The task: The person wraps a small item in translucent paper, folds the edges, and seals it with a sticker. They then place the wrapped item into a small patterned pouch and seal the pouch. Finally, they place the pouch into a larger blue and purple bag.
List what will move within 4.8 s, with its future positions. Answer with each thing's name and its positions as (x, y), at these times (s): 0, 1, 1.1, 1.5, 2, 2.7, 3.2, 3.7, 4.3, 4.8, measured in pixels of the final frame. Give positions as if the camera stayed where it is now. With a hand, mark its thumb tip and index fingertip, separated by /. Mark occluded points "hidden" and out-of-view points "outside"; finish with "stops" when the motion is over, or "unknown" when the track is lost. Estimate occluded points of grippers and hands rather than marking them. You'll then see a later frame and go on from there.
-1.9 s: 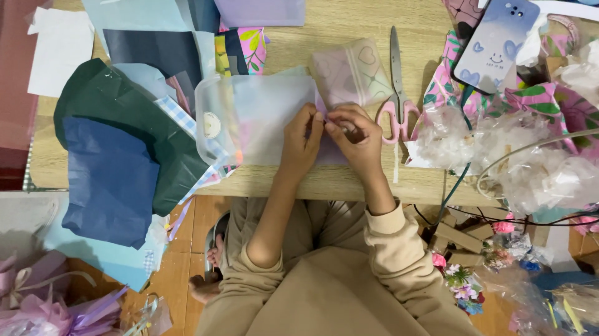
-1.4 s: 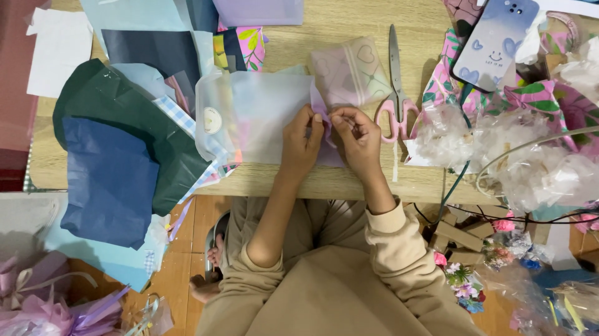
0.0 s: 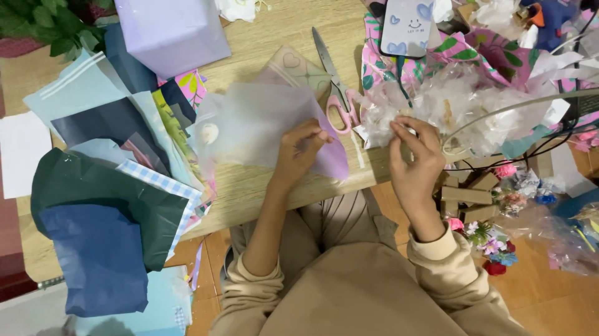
translucent purple-and-white wrapping sheet: (267, 126) (280, 132) (278, 132) (279, 129) (278, 123) (288, 128) stops
left hand: (329, 132)/(331, 144) (342, 151)/(331, 150) (341, 151)/(330, 150) (338, 147)/(332, 149) (330, 137)/(332, 143) (335, 136)/(338, 143) (349, 143)/(339, 154) (341, 144)/(335, 156) (342, 146)/(339, 157) (335, 145)/(330, 157)
right hand: (397, 132)/(392, 123) (341, 160)/(341, 154) (342, 156)/(342, 152) (337, 156)/(339, 150) (341, 148)/(341, 147) (353, 144)/(354, 144) (351, 146)/(353, 145) (348, 144)/(350, 146) (356, 145)/(354, 148) (382, 146)/(376, 143)

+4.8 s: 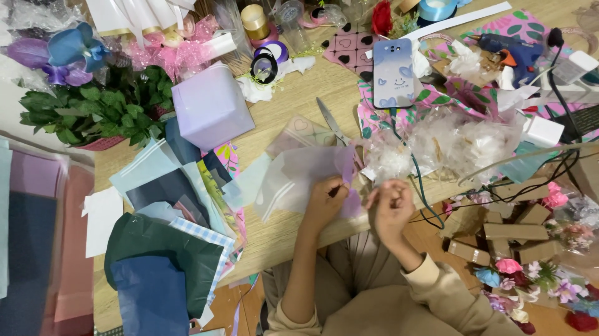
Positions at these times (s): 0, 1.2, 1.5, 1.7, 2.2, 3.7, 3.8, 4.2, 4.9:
left hand: (346, 188)/(343, 199) (344, 183)/(339, 195) (343, 181)/(339, 194) (349, 180)/(345, 194) (345, 181)/(340, 194) (352, 187)/(343, 189) (353, 188)/(343, 192) (358, 196)/(348, 189) (353, 195)/(349, 187)
right hand: (389, 185)/(383, 183) (391, 185)/(417, 168) (384, 194)/(410, 177) (351, 200)/(352, 187) (353, 196)/(349, 190) (354, 193)/(351, 191) (354, 193)/(352, 190) (358, 193)/(357, 187) (365, 183)/(364, 177)

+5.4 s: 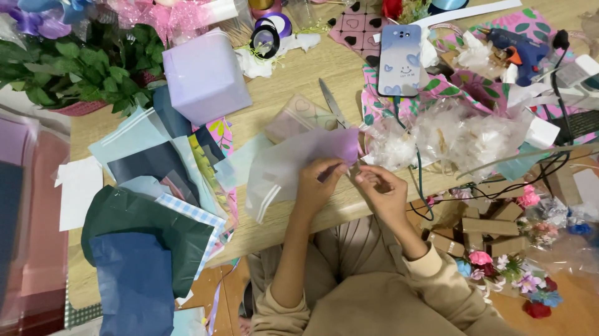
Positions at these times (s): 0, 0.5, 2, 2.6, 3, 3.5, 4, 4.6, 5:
translucent purple-and-white wrapping sheet: (298, 162) (303, 160) stops
left hand: (348, 166)/(347, 164) (351, 172)/(352, 170) (354, 176)/(351, 182) (367, 204)/(360, 175) (362, 185)/(362, 181) (359, 188)/(357, 174) (358, 183)/(357, 179) (350, 183)/(351, 179) (349, 179)/(352, 179)
right hand: (355, 177)/(360, 166) (351, 180)/(352, 178) (356, 182)/(357, 190) (365, 186)/(363, 193) (368, 182)/(364, 189) (360, 179)/(358, 178) (362, 179)/(361, 181) (360, 184)/(362, 189) (363, 183)/(363, 190)

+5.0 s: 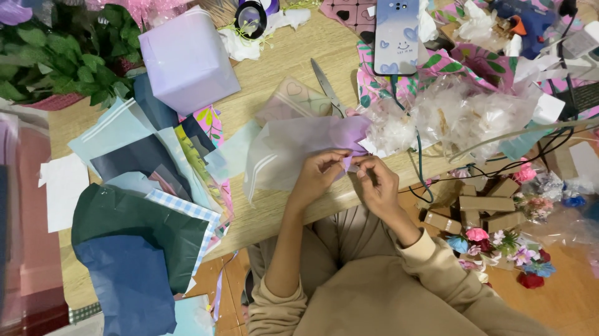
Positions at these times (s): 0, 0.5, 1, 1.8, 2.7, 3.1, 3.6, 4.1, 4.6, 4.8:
translucent purple-and-white wrapping sheet: (301, 145) (299, 145) (302, 147) (277, 123) (244, 109) (246, 110) (247, 108) (254, 102) (243, 100) (243, 101)
left hand: (346, 164)/(349, 164) (321, 149)/(329, 146) (326, 149)/(332, 150) (266, 103)/(272, 96) (253, 91)/(248, 82) (254, 91)/(260, 93) (259, 94)/(271, 92) (242, 101)/(256, 99) (255, 93)/(258, 96) (264, 98)/(258, 89)
right hand: (360, 168)/(361, 175) (364, 165)/(366, 167) (393, 140)/(396, 151) (305, 129)/(323, 99) (265, 84)/(272, 59) (271, 76)/(274, 78) (272, 75)/(277, 77) (288, 54)/(286, 61) (256, 89)/(255, 76) (264, 82)/(268, 79)

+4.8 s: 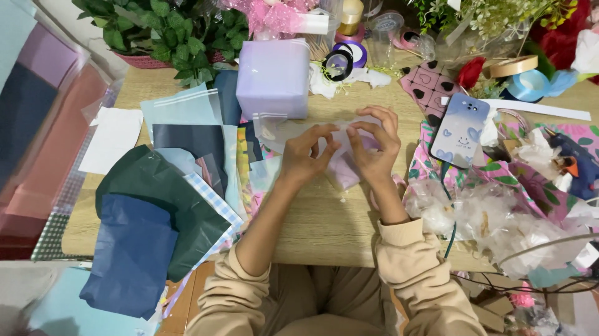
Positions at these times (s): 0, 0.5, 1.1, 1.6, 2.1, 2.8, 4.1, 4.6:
translucent purple-and-white wrapping sheet: (320, 135) (347, 141) (338, 141) (317, 104) (344, 111) (368, 116) (338, 128) (342, 129)
left hand: (340, 140)/(339, 131) (365, 180)/(364, 177) (363, 174)/(356, 171) (281, 106)/(292, 108) (311, 142)/(299, 96) (318, 147)/(314, 125) (325, 150)/(330, 142) (330, 150)/(333, 145)
right hand: (347, 127)/(350, 126) (461, 205)/(457, 203) (427, 215)/(447, 229) (344, 140)/(372, 110) (368, 109)/(369, 117) (368, 118)/(401, 119) (345, 126)/(340, 128) (359, 123)/(352, 128)

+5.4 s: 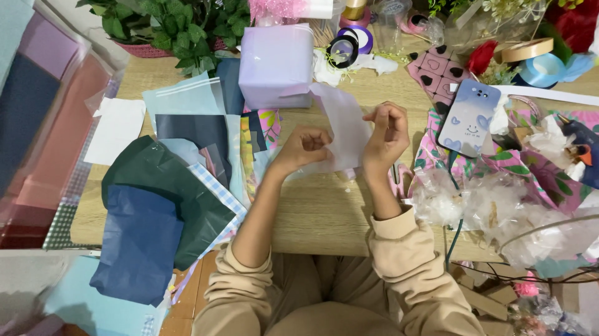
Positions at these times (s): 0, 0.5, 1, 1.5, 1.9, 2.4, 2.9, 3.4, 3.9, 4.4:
translucent purple-and-white wrapping sheet: (342, 126) (350, 152) (348, 166) (363, 168) (354, 188) (286, 209) (196, 186) (189, 182) (191, 184) (178, 186)
blue wrapping sheet: (138, 245) (138, 245) (138, 245) (138, 245) (138, 245) (138, 245) (138, 245) (138, 245) (134, 227) (140, 220)
dark green wrapping sheet: (170, 187) (170, 187) (170, 187) (170, 187) (170, 187) (170, 187) (170, 187) (170, 187) (108, 183) (112, 178)
left hand: (331, 153)/(330, 148) (338, 183)/(334, 181) (347, 211)/(344, 204) (343, 203)/(344, 201) (317, 221)/(320, 211) (262, 256)/(240, 210) (183, 240)/(146, 218) (194, 227)/(158, 216) (180, 229)/(149, 212) (180, 232)/(157, 215)
right hand: (387, 108)/(379, 109) (461, 199)/(465, 197) (445, 208)/(448, 207) (459, 221)/(459, 222) (395, 212)/(412, 186) (318, 235)/(335, 199) (238, 208)/(240, 172) (234, 213)/(227, 192) (241, 208)/(238, 187) (225, 214)/(223, 199)

